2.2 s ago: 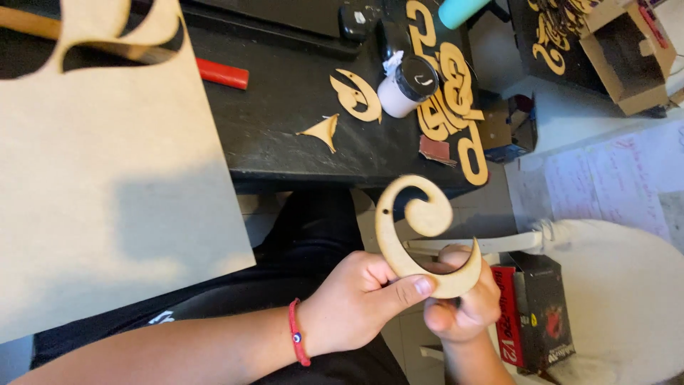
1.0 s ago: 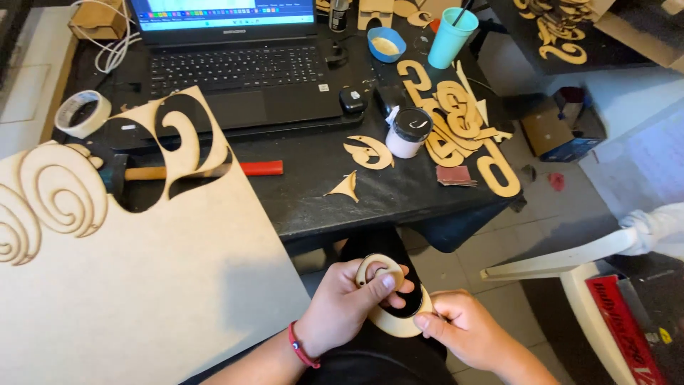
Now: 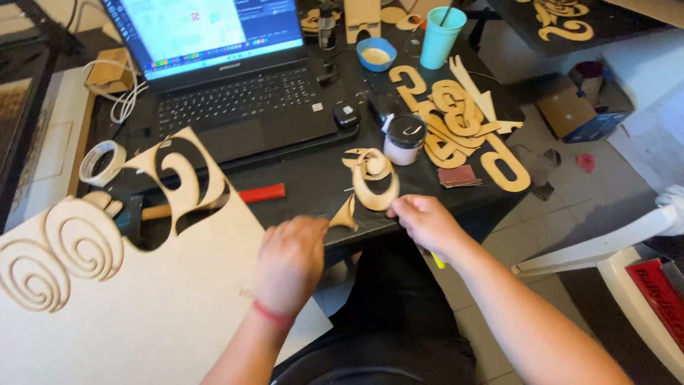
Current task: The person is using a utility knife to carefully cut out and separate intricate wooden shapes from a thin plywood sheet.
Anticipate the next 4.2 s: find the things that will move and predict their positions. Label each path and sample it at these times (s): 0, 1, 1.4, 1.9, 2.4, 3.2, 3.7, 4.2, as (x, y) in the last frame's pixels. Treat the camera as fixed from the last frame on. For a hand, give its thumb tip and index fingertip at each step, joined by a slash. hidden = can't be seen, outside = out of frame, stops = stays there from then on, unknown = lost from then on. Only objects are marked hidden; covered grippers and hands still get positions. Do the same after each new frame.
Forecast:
small triangular wood scrap: (345, 216) (437, 169) (400, 42) hidden hidden hidden hidden hidden
plywood sheet with cutouts: (144, 294) hidden hidden hidden (208, 275) outside (187, 335) (236, 261)
yellow utility knife: (436, 258) (490, 209) (473, 213) (454, 217) (437, 220) (402, 280) (431, 183) (386, 190)
right hand: (394, 202)/(392, 219) (458, 166)/(456, 168) (409, 29)/(412, 34) unknown

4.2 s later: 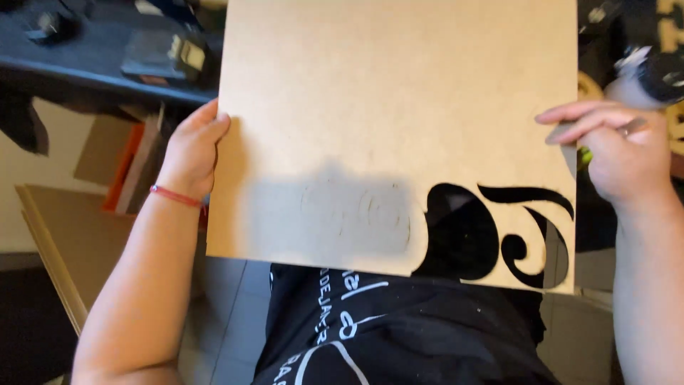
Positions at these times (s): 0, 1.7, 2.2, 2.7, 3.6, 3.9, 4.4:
plywood sheet with cutouts: (395, 134) (381, 151) (381, 145) (385, 83) outside (369, 4) (390, 37)
yellow utility knife: (607, 143) hidden (586, 293) hidden hidden (513, 127) (513, 127)
left hand: (229, 120)/(240, 100) (234, 212)/(243, 214) (232, 209)/(233, 212) (207, 185)/(218, 180) (127, 179)/(156, 136) (213, 195)/(235, 170) (241, 208)/(255, 173)

